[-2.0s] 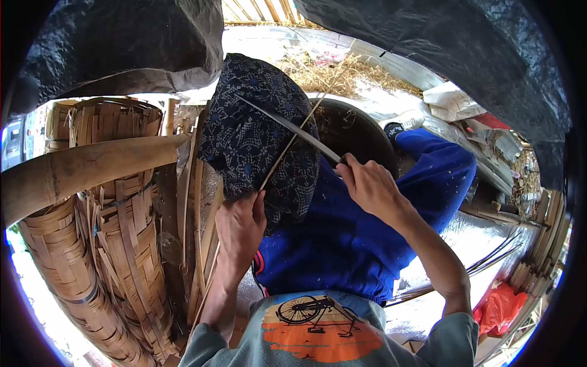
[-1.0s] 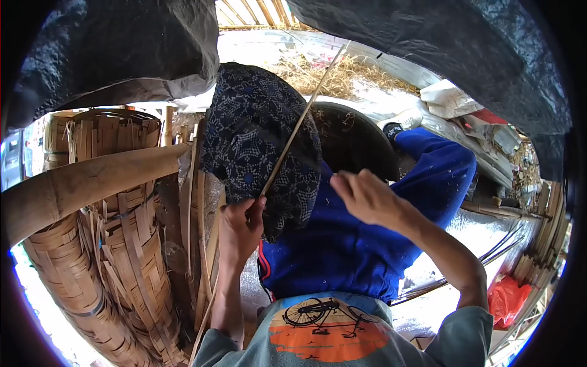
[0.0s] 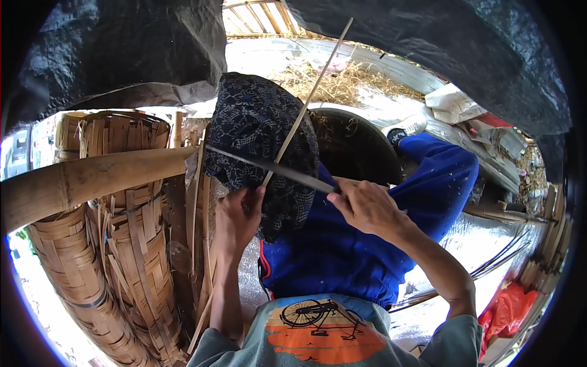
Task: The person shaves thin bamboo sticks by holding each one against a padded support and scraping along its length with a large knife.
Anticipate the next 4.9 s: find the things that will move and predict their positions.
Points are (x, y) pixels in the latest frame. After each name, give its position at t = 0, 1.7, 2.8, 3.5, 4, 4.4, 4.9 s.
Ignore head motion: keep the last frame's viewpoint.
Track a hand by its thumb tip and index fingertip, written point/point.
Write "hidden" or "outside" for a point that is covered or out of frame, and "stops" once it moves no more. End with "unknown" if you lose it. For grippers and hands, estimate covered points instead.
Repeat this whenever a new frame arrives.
large knife: (293, 174) (289, 156) (285, 151) (319, 111) (311, 133) (310, 135) (306, 156)
thin bamboo stick: (267, 180) (270, 165) (267, 171) (274, 173) (273, 165) (268, 198) (259, 188)
left hand: (262, 191)/(253, 206) (260, 198)/(253, 215) (257, 202)/(250, 208) (265, 206)/(260, 211) (263, 205)/(259, 210) (248, 244)/(255, 277) (248, 209)/(245, 235)
right hand: (329, 196)/(347, 196) (329, 170)/(334, 167) (319, 167)/(334, 170) (351, 133)/(347, 123) (348, 147)/(332, 137) (348, 159)/(335, 145) (336, 164)/(335, 182)

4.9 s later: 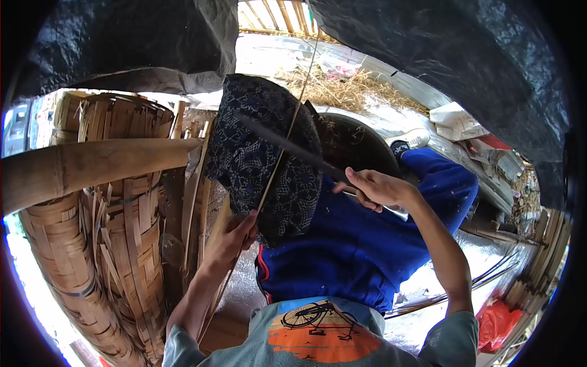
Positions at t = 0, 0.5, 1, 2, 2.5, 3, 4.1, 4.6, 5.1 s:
large knife: (316, 161) (314, 139) (343, 130) (309, 134) (310, 140) (315, 132) (283, 201) (282, 207) (275, 205)
thin bamboo stick: (267, 190) (265, 181) (268, 174) (269, 174) (269, 174) (264, 200) (264, 190) (259, 205) (259, 203)
left hand: (254, 211)/(249, 237) (255, 204)/(248, 231) (258, 196)/(257, 225) (261, 197)/(262, 221) (261, 196)/(260, 219) (259, 264)/(248, 278) (260, 213)/(262, 227) (250, 259)/(246, 272) (240, 258)/(242, 277)
right hand: (347, 173)/(342, 190) (336, 151)/(339, 167) (356, 138)/(354, 138) (325, 145)/(331, 150) (327, 153)/(333, 157) (329, 144)/(335, 147) (316, 228)/(310, 200) (318, 234)/(325, 229) (309, 224)/(321, 219)

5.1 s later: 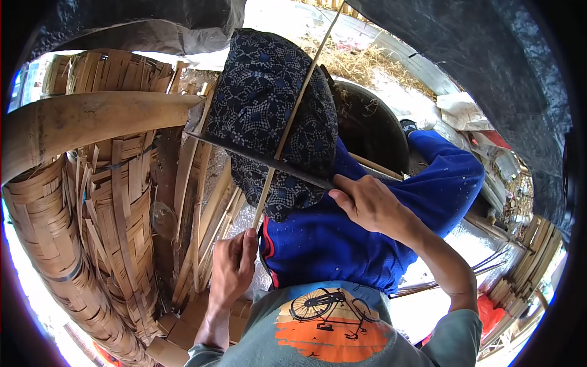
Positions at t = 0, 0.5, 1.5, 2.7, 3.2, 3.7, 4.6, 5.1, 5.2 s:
large knife: (292, 171) (327, 124) (325, 143) (328, 152) (330, 155) (316, 132) (323, 132) (311, 129) (313, 129)
thin bamboo stick: (273, 168) (278, 176) (265, 172) (277, 166) (284, 159) (265, 167) (290, 156) (281, 166) (286, 163)
left hand: (249, 232)/(249, 254) (246, 246)/(249, 272) (254, 189)/(249, 213) (266, 181)/(265, 194) (254, 213)/(245, 231) (198, 297)/(197, 300) (274, 192)/(266, 214) (256, 234)/(250, 257) (271, 200)/(259, 225)
right hand: (332, 195)/(342, 190) (353, 151)/(363, 154) (349, 156)/(356, 169) (355, 199)/(344, 162) (357, 193)/(352, 169) (345, 163)/(353, 152) (350, 161)/(358, 157) (337, 157)/(349, 156) (339, 156)/(349, 155)

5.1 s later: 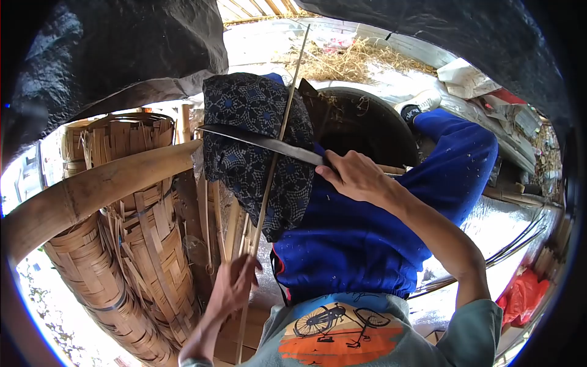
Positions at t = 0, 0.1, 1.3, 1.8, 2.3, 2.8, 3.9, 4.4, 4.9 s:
large knife: (289, 150) (291, 150) (299, 141) (290, 126) (301, 144) (287, 141) (304, 136) (299, 149) (303, 129)
thin bamboo stick: (267, 191) (269, 189) (274, 177) (288, 194) (281, 190) (280, 202) (269, 223) (279, 206) (272, 220)
left hand: (252, 254)/(254, 273) (258, 224)/(257, 245) (267, 190)/(269, 220) (279, 236)/(276, 264) (273, 209)/(274, 239) (278, 220)/(281, 241) (248, 283)/(249, 308) (269, 232)/(264, 262) (251, 288)/(252, 309)
right hand: (318, 171)/(335, 166) (319, 170)/(335, 164) (331, 160)/(346, 161) (312, 142)/(328, 145) (334, 165)/(349, 163) (312, 159)/(336, 168) (332, 157)/(346, 159) (328, 165)/(349, 174) (328, 145)/(344, 146)

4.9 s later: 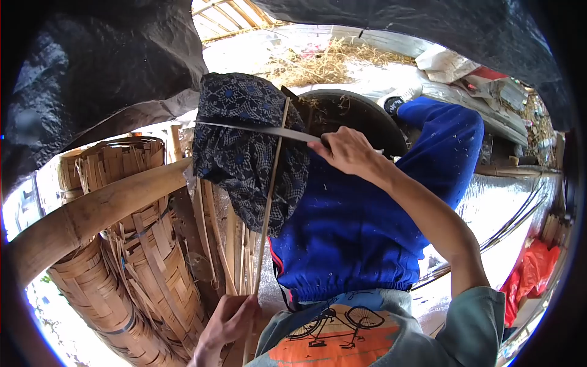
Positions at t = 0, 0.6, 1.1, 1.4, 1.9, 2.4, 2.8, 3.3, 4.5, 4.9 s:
large knife: (286, 134) (287, 136) (307, 94) (335, 62) (330, 71) (319, 93) (333, 64) (327, 97) (308, 64) (323, 35)
thin bamboo stick: (265, 225) (273, 219) (275, 200) (269, 164) (274, 149) (292, 162) (298, 163) (296, 163) (293, 179) (293, 173)
left hand: (252, 292)/(257, 315) (275, 183)/(282, 210) (288, 162)/(280, 179) (283, 84)/(284, 121) (285, 83)/(285, 110) (293, 111)/(297, 136) (299, 124)/(304, 150) (300, 122)/(304, 150) (300, 145)/(307, 165) (283, 220)/(293, 236)
right hand: (312, 146)/(328, 145) (315, 151)/(335, 156) (340, 113)/(363, 119) (382, 102)/(368, 84) (362, 98)/(365, 86) (360, 110)/(345, 99) (360, 88)/(353, 74) (360, 122)/(353, 104) (291, 93)/(295, 107) (306, 50)/(309, 63)

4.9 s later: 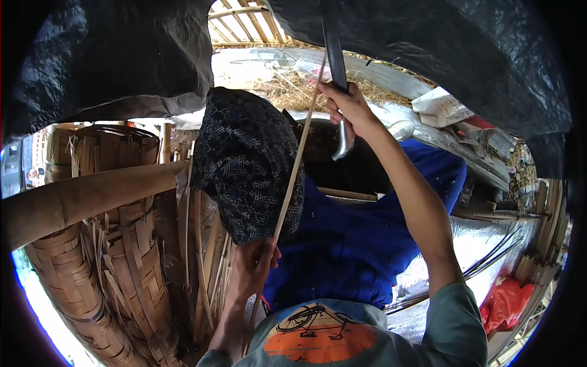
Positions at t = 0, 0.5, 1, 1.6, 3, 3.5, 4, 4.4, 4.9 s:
large knife: (338, 73) (332, 146) (340, 125) (351, 131) (307, 171) (293, 174) (286, 154) (289, 169) (286, 173)
thin bamboo stick: (288, 197) (270, 190) (277, 197) (284, 196) (260, 204) (265, 200) (270, 204) (263, 195) (264, 194)
left hand: (272, 239)/(278, 255) (268, 197)/(261, 215) (278, 200)/(270, 214) (286, 199)/(276, 214) (261, 221)/(259, 239) (261, 200)/(265, 226) (260, 240)/(264, 267) (265, 205)/(259, 215) (261, 200)/(260, 221)
right hand: (319, 85)/(318, 97) (341, 174)/(330, 164) (359, 141)/(362, 135) (368, 145)/(373, 145) (333, 189)/(334, 203) (325, 195)/(332, 192) (313, 170)/(326, 167) (320, 189)/(330, 186) (319, 193)/(328, 188)

